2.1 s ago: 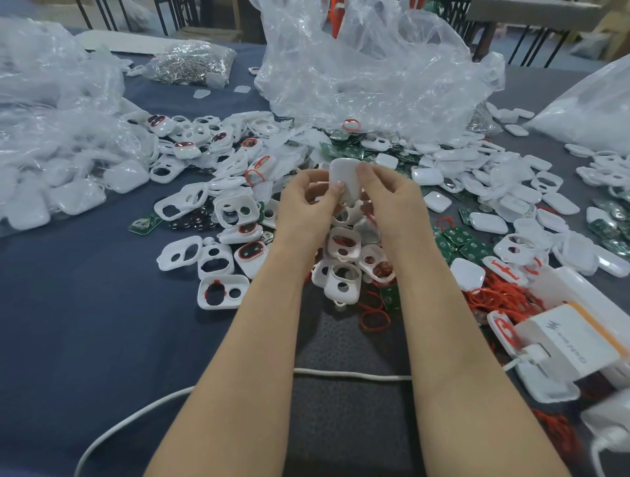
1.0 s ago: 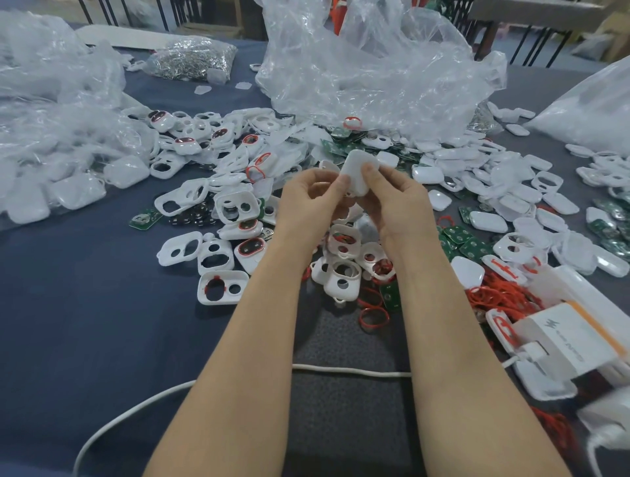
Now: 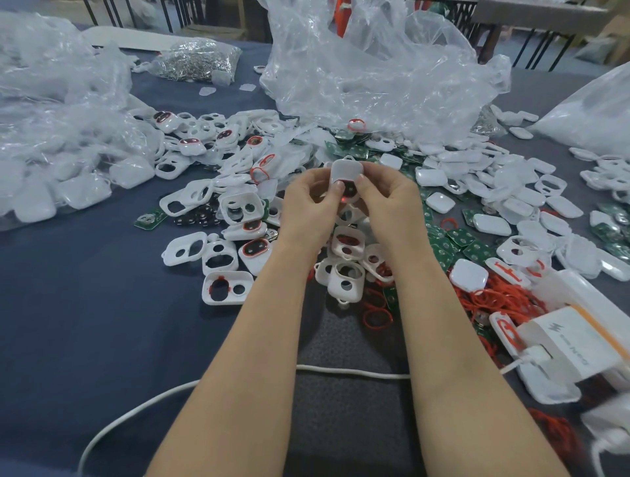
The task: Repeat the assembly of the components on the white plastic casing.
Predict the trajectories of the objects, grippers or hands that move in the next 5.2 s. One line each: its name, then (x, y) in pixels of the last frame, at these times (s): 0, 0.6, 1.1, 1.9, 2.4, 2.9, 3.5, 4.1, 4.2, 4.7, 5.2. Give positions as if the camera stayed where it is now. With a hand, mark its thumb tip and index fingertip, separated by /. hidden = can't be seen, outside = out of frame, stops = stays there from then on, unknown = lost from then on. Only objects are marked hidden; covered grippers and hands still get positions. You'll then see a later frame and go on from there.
white casing with black face and back cover: (345, 177) (349, 177) (344, 175) (360, 182) (307, 169) outside hidden hidden hidden hidden hidden
white plastic casing shell with cutouts: (179, 203) (179, 203) (179, 203) (179, 203) (179, 203) (176, 201) (172, 199) (272, 154) (310, 168) (318, 172) (285, 162)
left hand: (338, 184)/(337, 175) (331, 183)/(342, 173) (333, 180)/(332, 176) (349, 181)/(357, 173) (282, 163)/(298, 158) outside/(6, 125) (90, 161)/(98, 154) (269, 154)/(270, 153) (305, 166)/(302, 164) (305, 164)/(308, 161) (269, 156)/(271, 154)
right hand: (356, 176)/(351, 166) (349, 184)/(349, 184) (345, 184)/(343, 181) (363, 176)/(362, 178) (310, 167)/(308, 171) (10, 102)/(22, 105) (186, 202)/(203, 186) (294, 147)/(279, 155) (326, 161)/(313, 169) (331, 251)/(341, 235) (291, 270)/(300, 253)

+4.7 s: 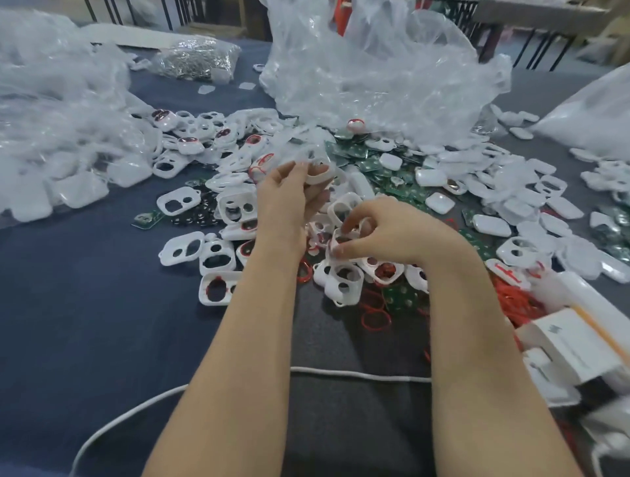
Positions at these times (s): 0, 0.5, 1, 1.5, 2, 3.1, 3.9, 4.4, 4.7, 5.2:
white plastic casing shell with cutouts: (317, 171) (283, 160) (306, 173) (340, 170) (342, 171) (339, 174) (344, 163) (168, 138) (129, 157) (287, 158)
red oval trim ring: hidden hidden (325, 186) (350, 177) (349, 180) (343, 178) (342, 176) (179, 138) (140, 153) (299, 156)
left hand: (304, 162)/(306, 160) (267, 155)/(269, 153) (296, 165)/(294, 162) (337, 175)/(338, 175) (337, 179)/(339, 175) (335, 182)/(334, 179) (323, 160)/(337, 167) (169, 156)/(174, 140) (128, 162)/(145, 151) (287, 160)/(299, 168)
right hand: (329, 251)/(340, 235) (289, 271)/(298, 253) (321, 191)/(316, 184) (361, 165)/(364, 167) (362, 170)/(361, 174) (355, 176)/(354, 180) (347, 167)/(352, 169) (228, 165)/(238, 137) (205, 205)/(198, 202) (333, 163)/(335, 150)

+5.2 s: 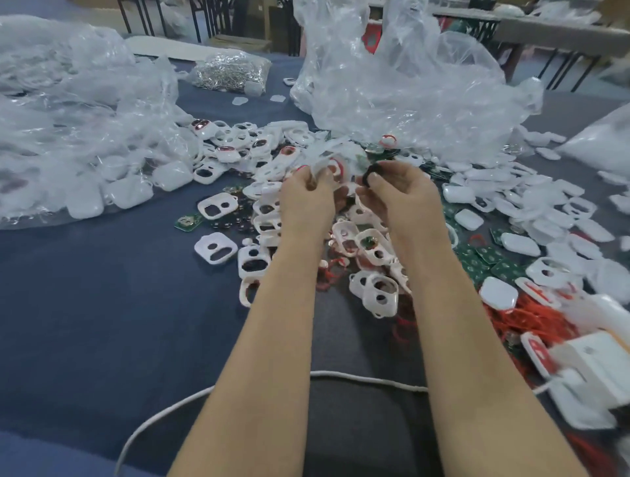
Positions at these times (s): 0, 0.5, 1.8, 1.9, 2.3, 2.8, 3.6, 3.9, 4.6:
white plastic casing shell with cutouts: (330, 171) (365, 190) (370, 190) (367, 193) (363, 192) (369, 193) (372, 194) (381, 199) (358, 190)
red oval trim ring: (337, 169) (368, 185) (369, 188) (369, 188) hidden hidden hidden hidden hidden
black oval insert: (372, 174) (391, 186) (375, 190) (374, 190) (372, 191) (370, 192) hidden hidden (358, 183)
left hand: (325, 173)/(336, 180) (358, 195)/(355, 188) (364, 187)/(365, 188) (358, 192)/(360, 189) (356, 191)/(358, 192) (370, 192)/(366, 198) (371, 187)/(375, 196) (372, 195)/(384, 194) (353, 190)/(354, 180)
right hand: (369, 178)/(372, 166) (393, 190)/(395, 183) (387, 191)/(378, 181) (389, 184)/(393, 175) (369, 189)/(370, 189) (385, 186)/(380, 190) (385, 195)/(384, 191) (389, 194)/(394, 187) (384, 187)/(390, 176)

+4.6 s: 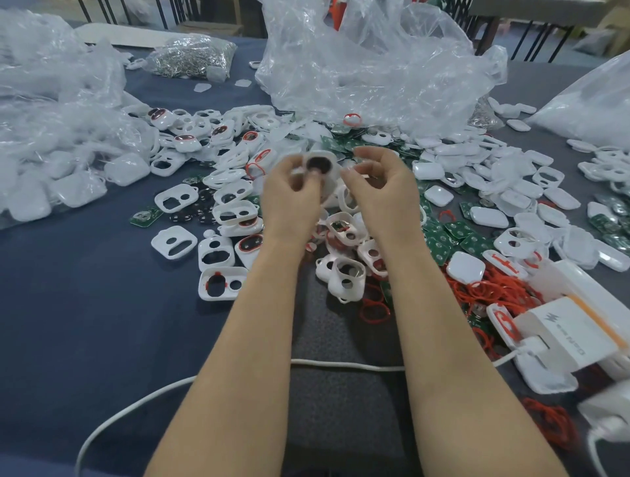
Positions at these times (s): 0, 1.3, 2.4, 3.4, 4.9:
white plastic casing shell with cutouts: (320, 171) (327, 166) (341, 164) (333, 173) (307, 176)
black oval insert: (319, 164) (326, 161) (338, 157) (332, 168) (304, 170)
left hand: (314, 172)/(315, 161) (317, 169)/(319, 161) (328, 168)/(333, 160) (334, 177)/(329, 176) (309, 184)/(299, 157)
right hand: (344, 166)/(350, 155) (340, 171)/(338, 168) (346, 172)/(354, 165) (337, 176)/(343, 177) (365, 169)/(366, 170)

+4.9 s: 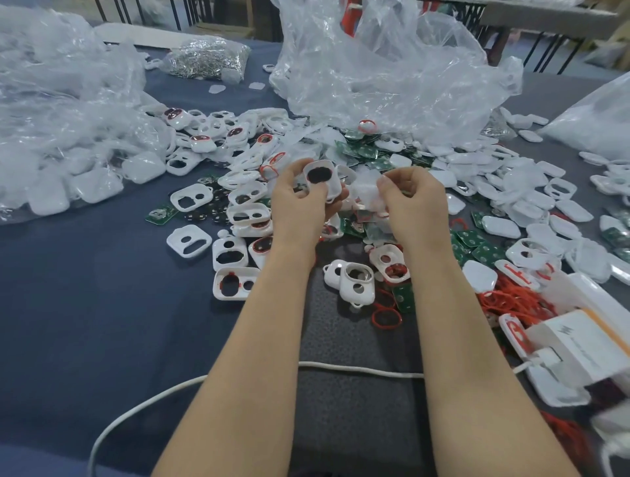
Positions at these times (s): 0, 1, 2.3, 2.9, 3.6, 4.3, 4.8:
white plastic casing shell with cutouts: (322, 180) (347, 180) (292, 183) (277, 175) (304, 176) (320, 185) (342, 198)
black oval insert: (319, 174) (345, 173) hidden hidden hidden (315, 178) (339, 190)
translucent silicone pad: (367, 184) (348, 180) (293, 182) (277, 174) (304, 175) (320, 185) (342, 199)
green circuit board with coin cell: hidden (347, 226) (347, 226) (347, 226) (347, 226) (350, 225) (363, 185)
left hand: (324, 188)/(315, 161) (317, 163)/(343, 162) (284, 174)/(282, 168) (276, 166)/(263, 162) (304, 168)/(294, 162) (295, 164)/(310, 169) (322, 167)/(343, 180)
right hand: (380, 175)/(380, 176) (356, 168)/(361, 174) (406, 170)/(398, 162) (315, 225)/(311, 207) (338, 229)/(340, 215) (346, 225)/(351, 208) (373, 172)/(369, 167)

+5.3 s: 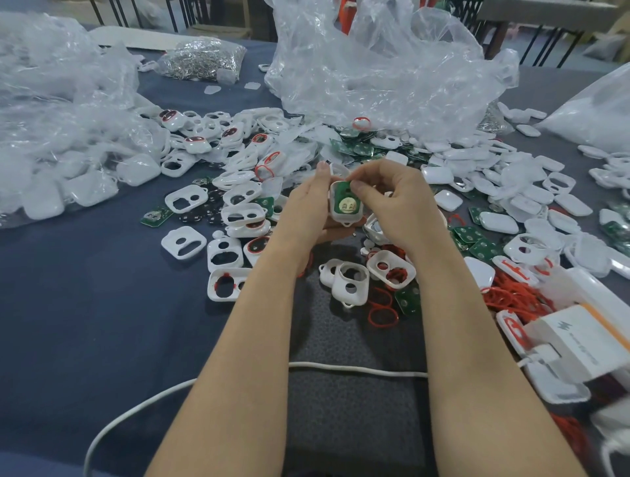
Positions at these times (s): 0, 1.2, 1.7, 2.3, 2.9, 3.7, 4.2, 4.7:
white plastic casing shell with cutouts: (345, 203) (347, 199) (347, 197) (342, 200) (364, 175) (359, 175) (338, 189) (336, 188)
green circuit board with coin cell: (345, 199) (344, 193) (346, 194) (341, 195) (363, 171) (357, 170) (336, 186) (333, 184)
white plastic back cover: (437, 175) (437, 175) (437, 175) (437, 175) (429, 168) (421, 163) (369, 180) (373, 181)
left hand: (322, 161)/(351, 184) (351, 199)/(351, 181) (347, 193)/(350, 179) (347, 201)/(346, 182) (364, 177)/(364, 160) (359, 178)/(357, 160) (340, 191)/(339, 173) (337, 190)/(336, 173)
right hand: (352, 182)/(345, 178) (351, 181)/(348, 181) (365, 176)/(354, 179) (359, 182)/(351, 180) (431, 176)/(429, 153) (426, 155)/(426, 147) (375, 177)/(376, 162) (371, 185)/(374, 156)

